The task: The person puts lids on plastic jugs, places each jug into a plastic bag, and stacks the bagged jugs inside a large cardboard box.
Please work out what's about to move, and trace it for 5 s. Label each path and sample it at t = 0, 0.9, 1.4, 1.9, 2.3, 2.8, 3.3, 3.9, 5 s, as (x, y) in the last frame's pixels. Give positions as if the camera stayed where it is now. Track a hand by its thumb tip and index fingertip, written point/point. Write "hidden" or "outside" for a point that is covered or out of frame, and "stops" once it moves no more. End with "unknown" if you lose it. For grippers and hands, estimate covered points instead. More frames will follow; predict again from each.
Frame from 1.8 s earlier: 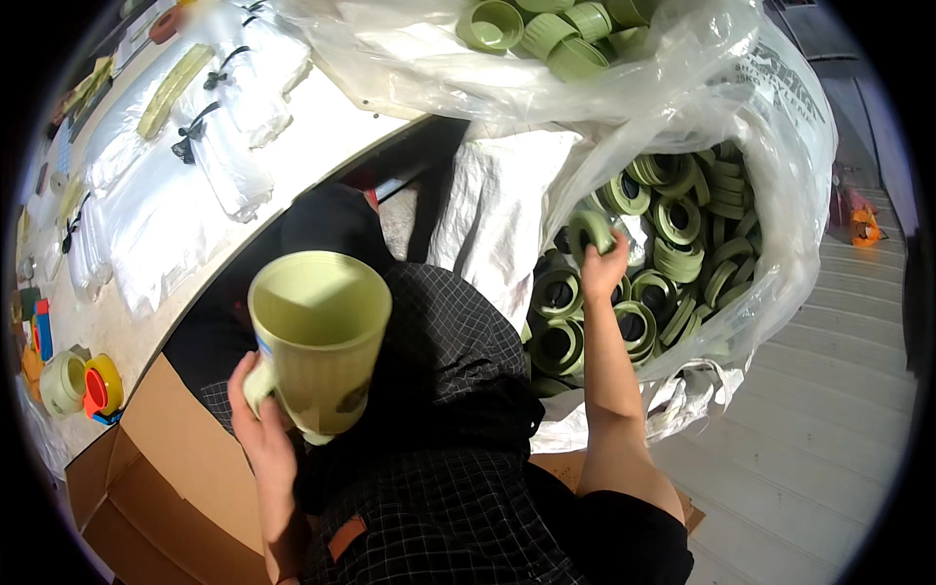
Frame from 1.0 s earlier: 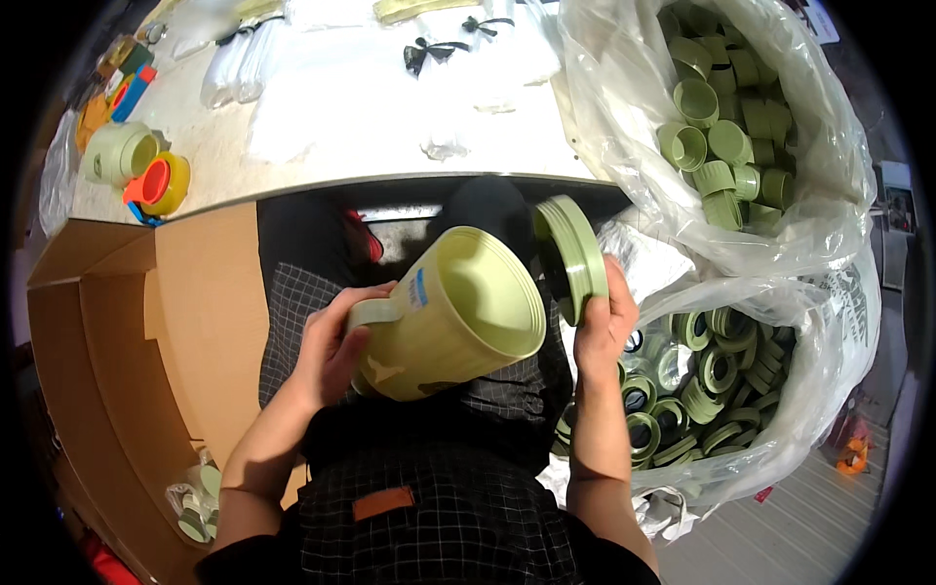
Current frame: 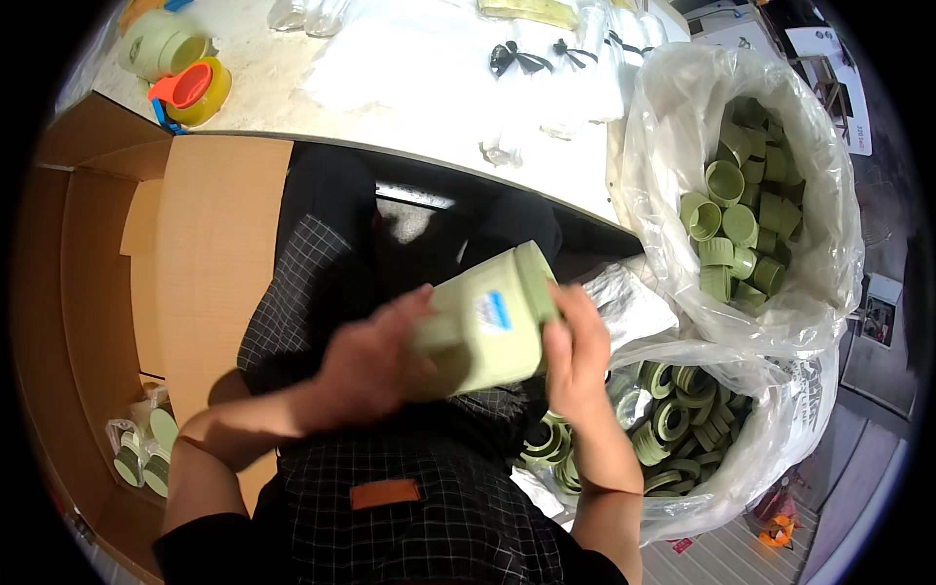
light green plastic jug: (475, 325) (454, 317) (453, 302) (453, 302) (426, 273) (132, 360) (155, 390) stops
green threaded ring lid: (540, 300) (547, 292) (548, 272) (548, 272) (479, 216) hidden hidden hidden hidden
clear plastic bag: hidden (394, 80) (503, 163) (518, 212) (450, 227) (143, 326) (168, 345) hidden hidden
light green plastic jug: (162, 47) (162, 47) (162, 47) (162, 47) (162, 47) (162, 47) (162, 47) (152, 37) (484, 335)
left hand: (423, 349)/(430, 299) (415, 105)/(412, 100) (544, 178)/(543, 186) (455, 201)/(457, 182) (363, 344)/(343, 302) (121, 352)/(134, 345) (128, 344)/(113, 340) (173, 72)/(184, 53) (393, 286)/(396, 270)
right hand: (536, 331)/(539, 292) (540, 279)/(541, 228) (561, 208)/(561, 208) (576, 270)/(575, 261) (424, 361)/(424, 317) (362, 387)/(338, 340) (363, 346)/(346, 311) (364, 289)/(354, 265) (603, 269)/(621, 240)

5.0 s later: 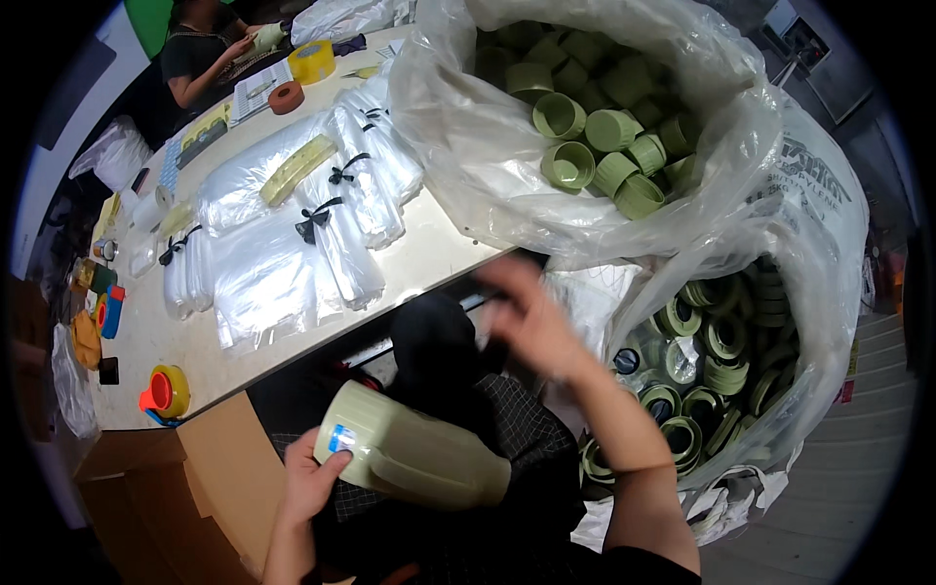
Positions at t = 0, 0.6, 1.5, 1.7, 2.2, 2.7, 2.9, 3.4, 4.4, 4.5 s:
light green plastic jug: (409, 450) (352, 371) (344, 406) (389, 425) (413, 415) (398, 428) (403, 441) (378, 455) (379, 436) (380, 433)
green cup-shaped cap: hidden (483, 292) (441, 450) (423, 465) (385, 495) (376, 501) hidden hidden (349, 480) (349, 478)
green threaded ring lid: hidden hidden hidden hidden (640, 361) (503, 378) (498, 346) (437, 408) (452, 389) (453, 390)
left hand: (348, 449)/(347, 436) (272, 404)/(285, 388) (214, 385)/(220, 383) (336, 424)/(310, 418) (372, 452)/(352, 418) (355, 458)/(351, 425) (375, 465)/(370, 430) (381, 466)/(373, 429) (309, 391)/(319, 399) (311, 382)/(323, 396)
right hand: (492, 316)/(492, 277) (505, 272)/(465, 264) (489, 419)/(470, 383) (658, 318)/(668, 314) (639, 372)/(655, 359) (498, 397)/(506, 367) (506, 374)/(499, 341) (461, 464)/(438, 409) (434, 376)/(420, 328) (433, 380)/(418, 330)

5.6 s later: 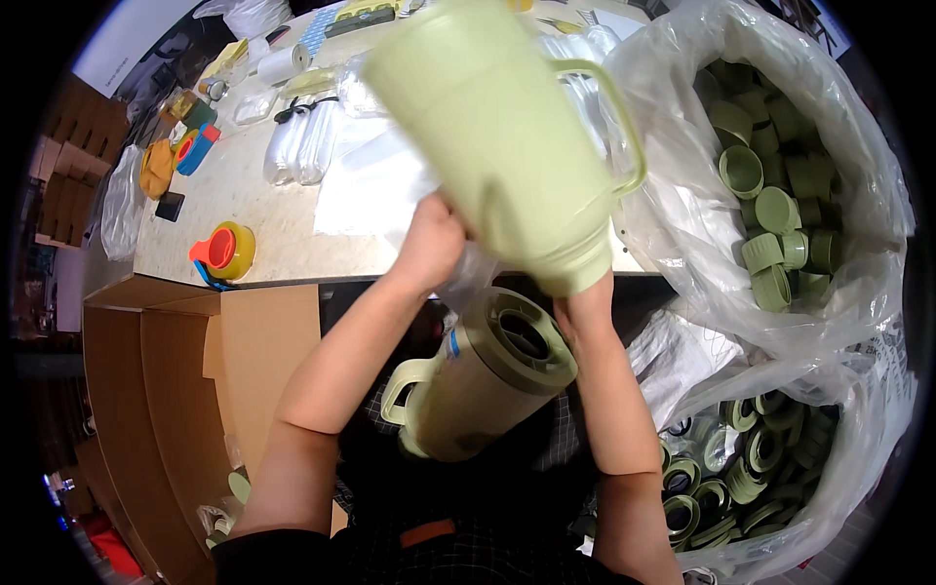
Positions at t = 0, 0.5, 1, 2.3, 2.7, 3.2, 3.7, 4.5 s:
light green plastic jug: (480, 383) (480, 383) (480, 383) (248, 449) (229, 438) stops
green cup-shaped cap: (414, 442) (414, 442) (414, 442) (244, 445) (228, 437) stops
clear plastic bag: (461, 266) (478, 209) (522, 263) (264, 469) hidden hidden hidden hidden
light green plastic jug: (497, 139) (497, 139) (497, 139) (497, 139) (664, 201) (466, 433) (479, 440) (442, 359)
green cup-shaped cap: hidden hidden hidden hidden hidden hidden (766, 253) (605, 387)
left hand: (473, 190)/(483, 188) (509, 232)/(524, 241) (462, 252)/(456, 250) (255, 435)/(247, 431) (186, 412)/(173, 408) (385, 417)/(397, 399) (415, 430)/(431, 398) (351, 377)/(364, 344)
right hand: (570, 225)/(556, 205) (534, 254)/(531, 235) (591, 284)/(590, 293) (569, 275)/(613, 233) (665, 234)/(691, 225) (528, 432)/(518, 377) (764, 278)/(784, 268) (603, 406)/(629, 343)

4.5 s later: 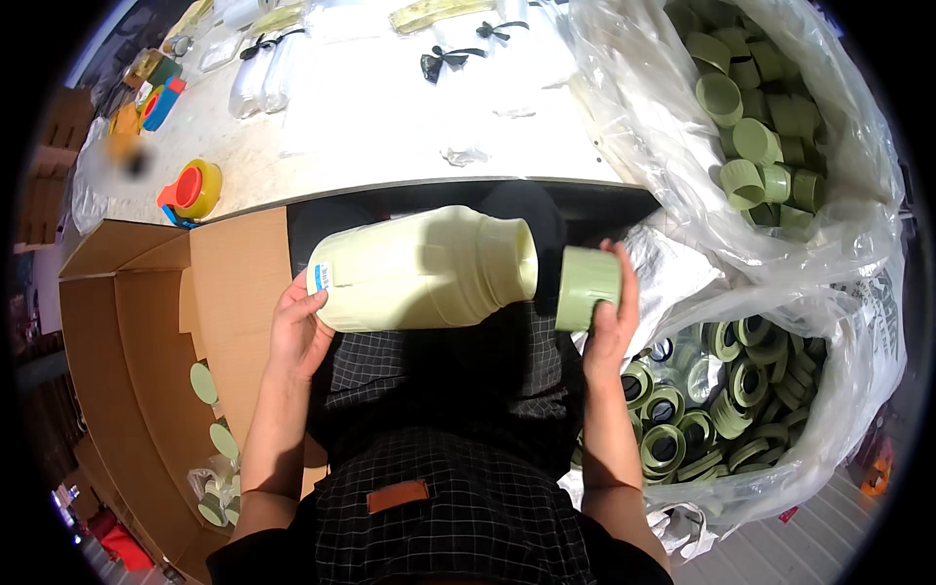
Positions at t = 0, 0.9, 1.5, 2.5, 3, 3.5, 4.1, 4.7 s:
light green plastic jug: (417, 272) (457, 300) (481, 320) (493, 335) (479, 326) (505, 300) (464, 300) (464, 300)
green cup-shaped cap: (588, 288) (397, 374) (389, 373) hidden hidden hidden (387, 350) (387, 350)
green threaded ring lid: hidden (632, 380) (671, 327) (550, 314) (538, 298) (537, 276) (525, 259) (525, 259)
clear plastic bag: hidden hidden hidden hidden hidden hidden (390, 103) (491, 180)
left hand: (323, 289)/(336, 256) (410, 316)/(400, 263) (406, 320)/(427, 290) (420, 363)/(430, 321) (426, 342)/(420, 299) (434, 340)/(445, 322) (374, 88)/(384, 102) (419, 175)/(411, 189)
right hand: (587, 304)/(611, 246) (620, 380)/(643, 373) (653, 348)/(677, 312) (571, 149)/(525, 197) (574, 236)/(544, 218) (549, 249)/(526, 212) (492, 198)/(493, 181) (595, 188)/(597, 195)

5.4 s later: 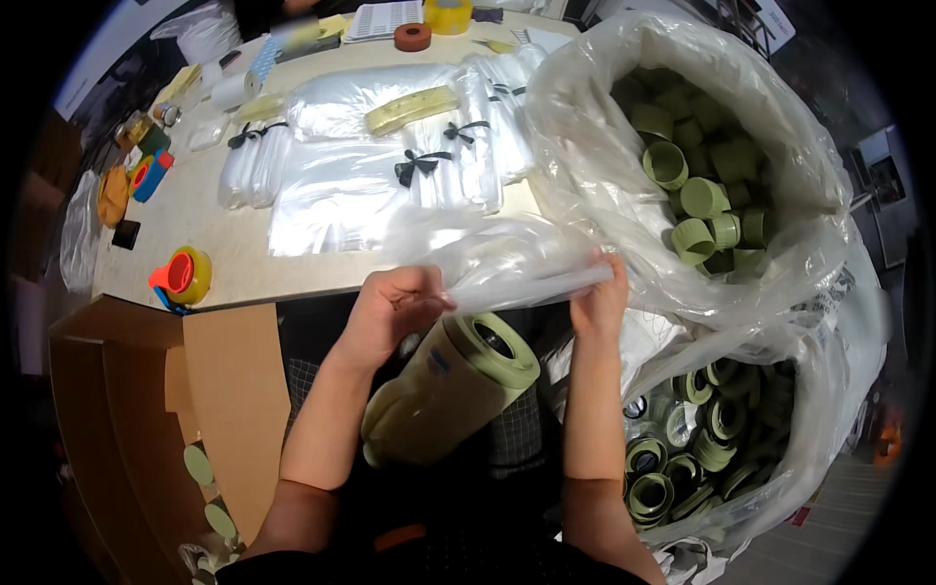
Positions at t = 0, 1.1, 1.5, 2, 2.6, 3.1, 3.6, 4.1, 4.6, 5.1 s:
light green plastic jug: (446, 388) (136, 422) (199, 409) (174, 392) stops
green cup-shaped cap: (380, 443) (138, 487) (198, 416) (171, 387) stops
green threaded ring lid: (491, 345) (140, 359) hidden hidden hidden hidden hidden hidden hidden hidden
clear plastic bag: (505, 263) (131, 418) (199, 391) (181, 419) stops
light green plastic jug: hidden hidden outside outside (215, 253) (241, 233) (389, 360) (407, 375) (476, 400) (478, 419)
green cup-shaped cap: hidden hidden hidden (654, 217) (690, 239) (541, 358) (518, 378) (484, 471) (479, 471) (424, 471)
green threaded ring lid: hidden hidden hidden hidden hidden hidden hidden (677, 490) (643, 483) (624, 378)
left hand: (450, 303)/(455, 309) (149, 426)/(143, 417) (188, 421)/(194, 424) (144, 386)/(133, 385) (261, 262)/(265, 209) (163, 286)/(164, 262) (279, 358)/(287, 334) (271, 251)/(304, 266) (424, 423)/(403, 358) (401, 430)/(410, 395)
right hand: (589, 252)/(597, 255) (370, 484)/(346, 462) (406, 455)/(399, 439) (387, 365)/(382, 343) (684, 244)/(706, 235) (578, 346)/(566, 326) (521, 376)/(529, 297) (461, 466)/(490, 414) (638, 481)/(669, 475) (608, 404)/(625, 365)

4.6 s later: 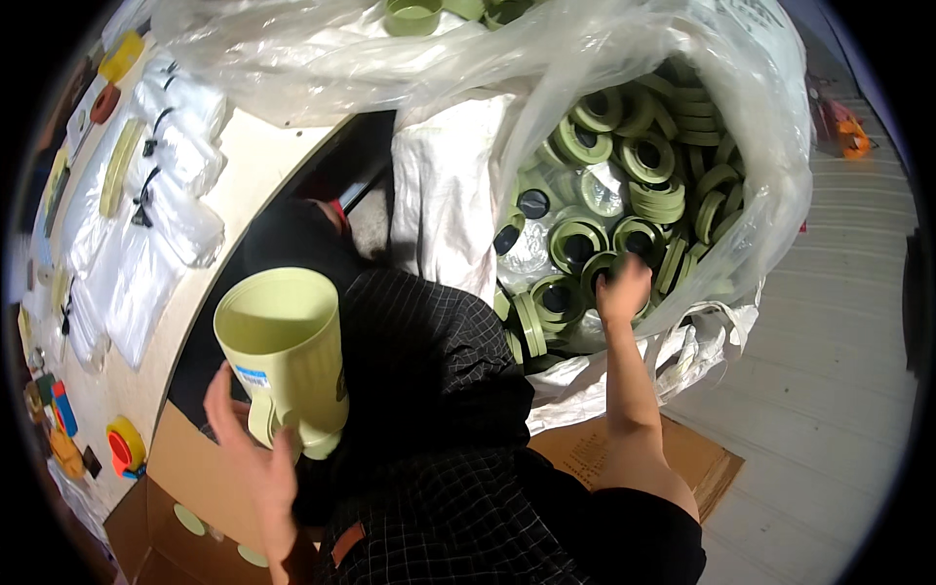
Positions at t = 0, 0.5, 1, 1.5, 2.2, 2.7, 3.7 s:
light green plastic jug: (287, 363) (283, 391) (248, 430) (254, 414) (276, 368) (278, 359) (283, 350)
green cup-shaped cap: (317, 443) (254, 486) hidden hidden hidden hidden hidden
green threaded ring lid: (607, 278) (410, 218) (242, 384) (237, 364) (291, 311) (294, 299) (276, 286)
clear plastic bag: hidden hidden hidden hidden hidden (147, 279) (249, 331)
left hand: (278, 412)/(226, 370) (274, 430)/(260, 391) (304, 433)/(273, 394) (322, 427)/(257, 392) (240, 423)/(253, 421) (127, 265)/(138, 260) (303, 428)/(239, 407)
right hand: (603, 276)/(632, 253) (444, 249)/(438, 189) (307, 397)/(276, 341) (259, 356)/(249, 309) (267, 307)/(256, 258) (235, 234)/(238, 230) (351, 377)/(327, 344)

